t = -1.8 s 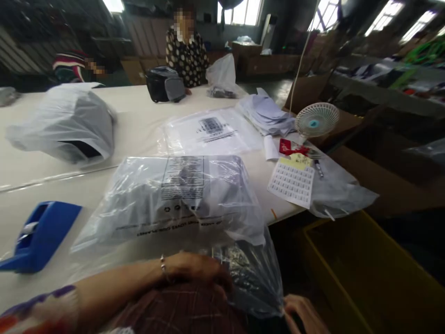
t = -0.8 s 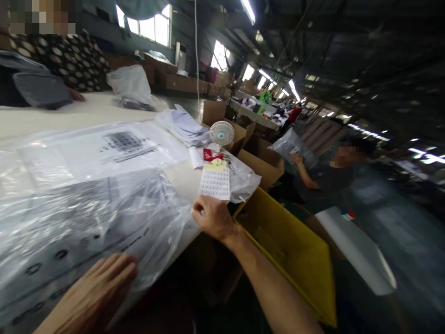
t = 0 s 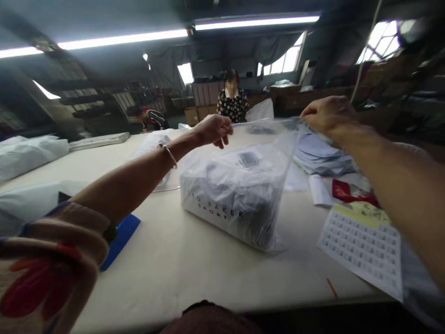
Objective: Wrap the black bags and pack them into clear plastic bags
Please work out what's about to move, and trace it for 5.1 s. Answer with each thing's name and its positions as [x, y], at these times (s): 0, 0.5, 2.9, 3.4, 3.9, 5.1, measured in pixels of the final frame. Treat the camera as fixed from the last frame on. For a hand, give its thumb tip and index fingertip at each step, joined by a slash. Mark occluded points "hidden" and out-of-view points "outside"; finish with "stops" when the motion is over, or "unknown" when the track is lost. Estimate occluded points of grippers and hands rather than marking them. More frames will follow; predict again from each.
wrapped black bag in clear printed plastic bag: [235, 190] [224, 182] hidden hidden [285, 222] [281, 248]
left hand: [233, 132]/[230, 137] [256, 143]/[252, 149] unknown
right hand: [300, 114]/[307, 123] [289, 112]/[285, 111] unknown

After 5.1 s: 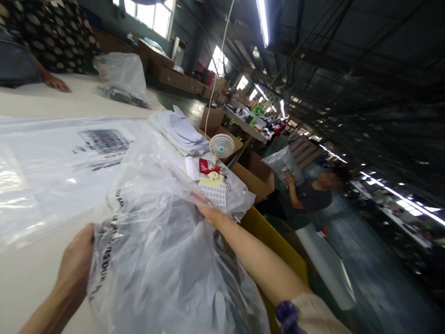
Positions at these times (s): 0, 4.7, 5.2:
clear printed plastic bag: [70, 167] [70, 166] [41, 160]

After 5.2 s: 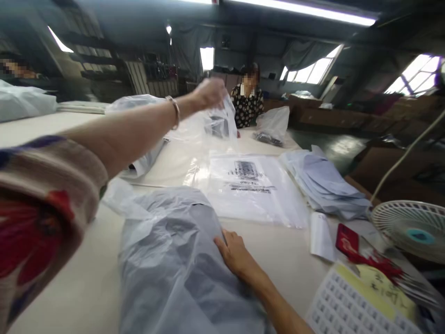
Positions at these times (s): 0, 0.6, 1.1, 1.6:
black bag wrapped in white sheet: [181, 269] [177, 254] stops
clear printed plastic bag: [214, 174] [198, 163] [230, 180] [167, 218]
right hand: [218, 237]/[220, 231] [245, 189]/[252, 191] [274, 219]/[279, 221] [159, 330]/[169, 324]

